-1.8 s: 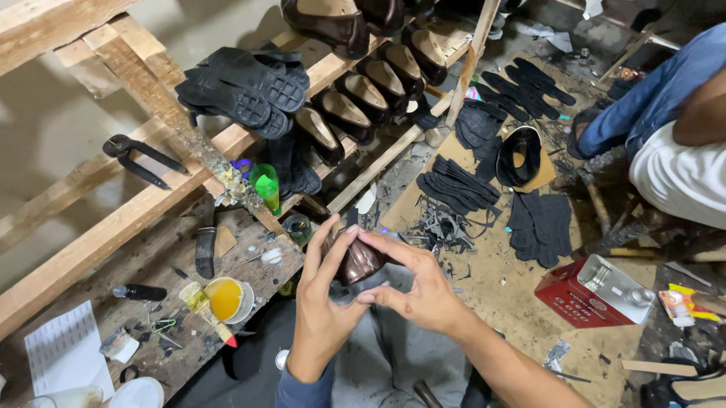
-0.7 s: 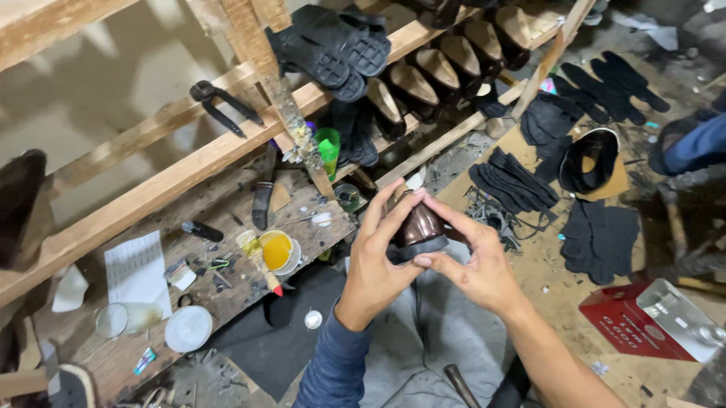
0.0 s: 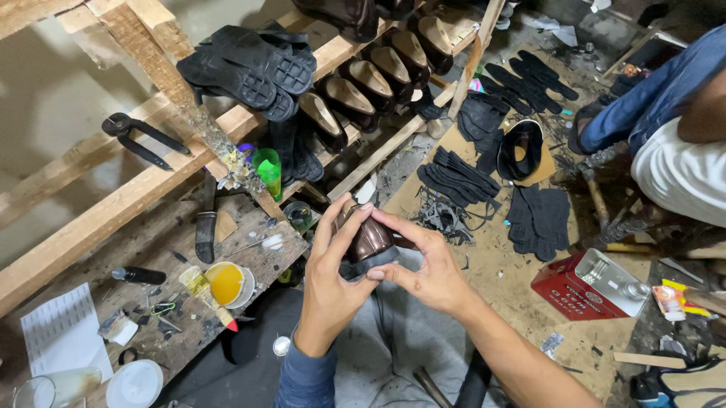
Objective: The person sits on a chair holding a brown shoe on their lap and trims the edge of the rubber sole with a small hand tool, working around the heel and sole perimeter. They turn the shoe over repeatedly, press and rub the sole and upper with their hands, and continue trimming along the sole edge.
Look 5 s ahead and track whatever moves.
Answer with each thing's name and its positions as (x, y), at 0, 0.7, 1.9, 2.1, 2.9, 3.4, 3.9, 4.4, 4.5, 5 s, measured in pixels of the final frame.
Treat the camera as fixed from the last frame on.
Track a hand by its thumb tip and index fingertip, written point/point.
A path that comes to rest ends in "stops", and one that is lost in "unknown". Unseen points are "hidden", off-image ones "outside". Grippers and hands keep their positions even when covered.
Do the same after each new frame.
glossy brown shoe with black sole on a wooden last: (369, 243) (371, 241) (354, 286) (352, 280) (381, 324) (380, 330) (375, 270) (368, 277) (361, 280) (355, 285)
left hand: (384, 266)/(365, 205) (387, 263)/(367, 204) (374, 316)/(333, 245) (372, 308)/(329, 236) (318, 264)/(313, 224) (324, 267)/(308, 236) (367, 313)/(335, 239) (289, 311)/(329, 241) (282, 293)/(325, 236) (245, 270)/(319, 267)
right hand: (371, 277)/(372, 210) (376, 273)/(375, 210) (359, 326)/(354, 256) (357, 319)/(355, 251) (408, 317)/(377, 314) (412, 310)/(363, 337) (396, 313)/(396, 248) (404, 302)/(395, 251) (396, 303)/(385, 253) (383, 315)/(371, 259)

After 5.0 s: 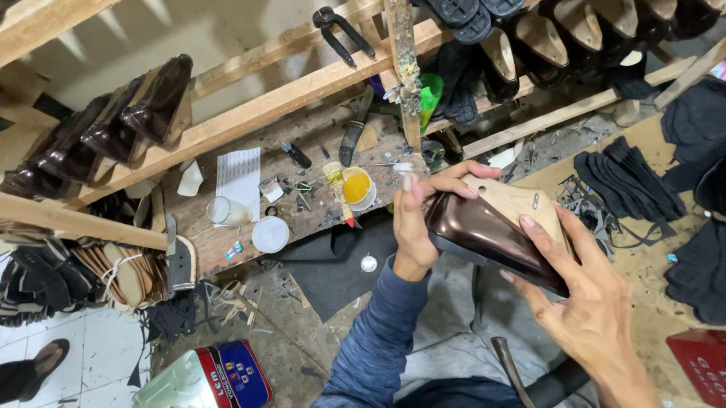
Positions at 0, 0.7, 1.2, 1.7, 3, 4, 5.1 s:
glossy brown shoe with black sole on a wooden last: (499, 232) (515, 266) (532, 278) (513, 217) (506, 218) stops
cobbler's hammer with black handle: (551, 385) (551, 385) (551, 385) (551, 385) (626, 296) (523, 244) (636, 267)
left hand: (405, 178)/(470, 202) (540, 281)/(515, 193) (569, 296)/(539, 200) (482, 224)/(467, 175) (470, 233)/(446, 193) (455, 203)/(439, 189) (455, 197)/(443, 184)
right hand: (511, 274)/(526, 215) (554, 298)/(507, 259) (561, 304)/(494, 261) (557, 240)/(566, 205) (526, 264)/(526, 236) (503, 248)/(515, 222) (574, 255)/(576, 256)

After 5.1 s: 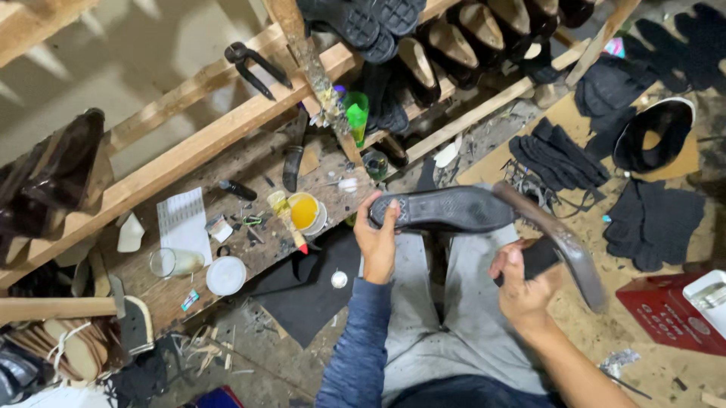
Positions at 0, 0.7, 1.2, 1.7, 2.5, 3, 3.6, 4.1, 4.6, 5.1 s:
glossy brown shoe with black sole on a wooden last: (442, 211) (443, 211) (439, 210) (434, 205) (437, 205) (421, 217) (438, 236) (425, 219) (418, 227) (409, 237)
cobbler's hammer with black handle: (544, 249) (591, 261) (585, 245) (478, 227) (448, 258) (527, 374) stops
left hand: (394, 204)/(382, 194) (394, 204)/(383, 192) (393, 203)/(380, 191) (395, 196)/(383, 185) (367, 190)/(375, 180) (433, 253)/(388, 193) (440, 263)/(401, 204) (350, 265)/(336, 225) (336, 258)/(340, 234) (334, 260)/(325, 233)
right hand: (503, 242)/(507, 242) (557, 255)/(534, 269) (552, 252)/(544, 269) (468, 245)/(480, 243) (452, 266)/(458, 253) (517, 268)/(521, 249) (427, 269)/(446, 204) (539, 200)/(494, 190) (532, 203)/(477, 199) (520, 208)/(481, 182)

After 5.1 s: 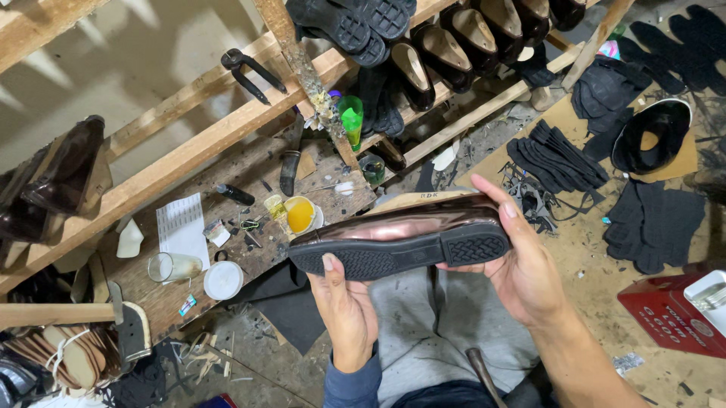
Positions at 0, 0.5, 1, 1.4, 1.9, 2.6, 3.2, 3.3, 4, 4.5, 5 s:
glossy brown shoe with black sole on a wooden last: (402, 236) (385, 229) (385, 220) (389, 217) (401, 207) (399, 201) (405, 217) (407, 222) (428, 247) (429, 249) (419, 235)
left hand: (327, 260)/(319, 234) (334, 252)/(304, 223) (331, 233)/(313, 208) (404, 233)/(375, 198) (387, 228)/(395, 205) (401, 223)/(388, 183) (397, 218)/(396, 190) (397, 217)/(403, 196) (390, 233)/(426, 227) (389, 252)/(429, 247) (391, 248)/(406, 241)
right hand: (511, 205)/(473, 180) (500, 204)/(441, 222) (497, 207)/(432, 237) (464, 267)/(443, 239) (446, 293)/(443, 255) (455, 283)/(452, 250) (462, 280)/(457, 249) (461, 279)/(456, 249) (439, 287)/(451, 250) (440, 295)/(451, 258) (409, 284)/(402, 276)

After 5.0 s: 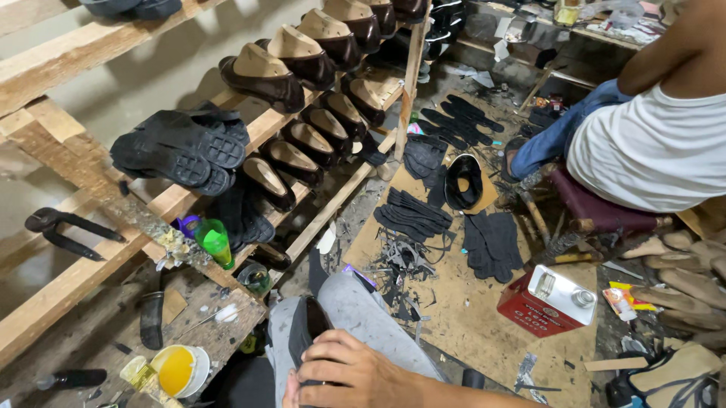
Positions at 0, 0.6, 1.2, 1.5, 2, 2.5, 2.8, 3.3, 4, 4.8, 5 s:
glossy brown shoe with black sole on a wooden last: (309, 340) (309, 338) (315, 324) (306, 324) (310, 330) (301, 327) (289, 342) stops
small black bottle: (73, 379) (73, 379) (73, 379) (73, 379) (73, 379) (73, 379) (73, 379) (73, 379) (73, 379) (39, 379) (105, 372)
small thin grey blade-like tool: hidden hidden hidden hidden hidden hidden hidden hidden (243, 362) (223, 310) (227, 313)
left hand: (289, 361)/(302, 346) (299, 361)/(320, 335) (340, 347)/(327, 326) (332, 342)/(312, 324) (340, 375)/(311, 351) (334, 372)/(305, 350) (212, 328)/(209, 324) (182, 275)/(184, 277) (240, 361)/(225, 347) (42, 350)/(8, 353) (104, 369)/(76, 349)
right hand: (310, 401)/(301, 395) (325, 389)/(314, 387) (368, 321)/(364, 303) (372, 318)/(370, 299) (375, 278)/(369, 261) (367, 267)/(361, 253) (369, 267)/(364, 255) (378, 261)/(374, 251) (261, 359)/(240, 354) (236, 313)/(226, 304) (236, 314)/(228, 307)

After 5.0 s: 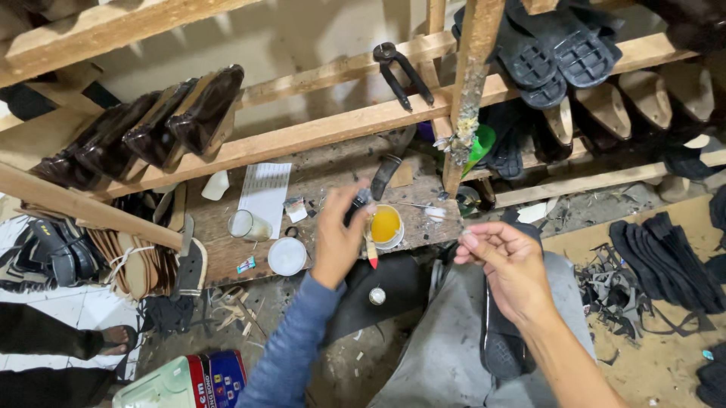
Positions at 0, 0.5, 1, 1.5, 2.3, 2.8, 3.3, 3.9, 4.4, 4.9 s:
glossy brown shoe with black sole on a wooden last: (503, 312) (503, 312) (503, 312) (503, 312) (503, 312) (503, 312) (503, 312) (503, 312) (529, 303) (525, 296)
small black bottle: (357, 204) (457, 255) (463, 261) (461, 261) (460, 263) (366, 205) (329, 172) (335, 183) stops
small thin grey blade-like tool: (465, 231) (486, 252) (488, 258) (480, 255) (478, 254) (478, 266) (610, 321) (585, 330) (576, 344) (543, 350)
left hand: (369, 205)/(365, 178) (459, 276)/(463, 244) (464, 280)/(477, 247) (460, 282)/(471, 249) (456, 284)/(468, 250) (380, 210)/(374, 187) (345, 156)/(330, 147) (496, 316)/(481, 282) (514, 322)/(499, 281) (515, 324)/(496, 279)
right hand: (473, 239)/(467, 227) (506, 257)/(493, 252) (506, 265)/(498, 263) (502, 265)/(489, 256) (489, 268)/(477, 268) (494, 276)/(480, 272) (618, 329)/(610, 317) (597, 338)/(593, 328) (588, 353)/(585, 342) (551, 355)/(548, 350)

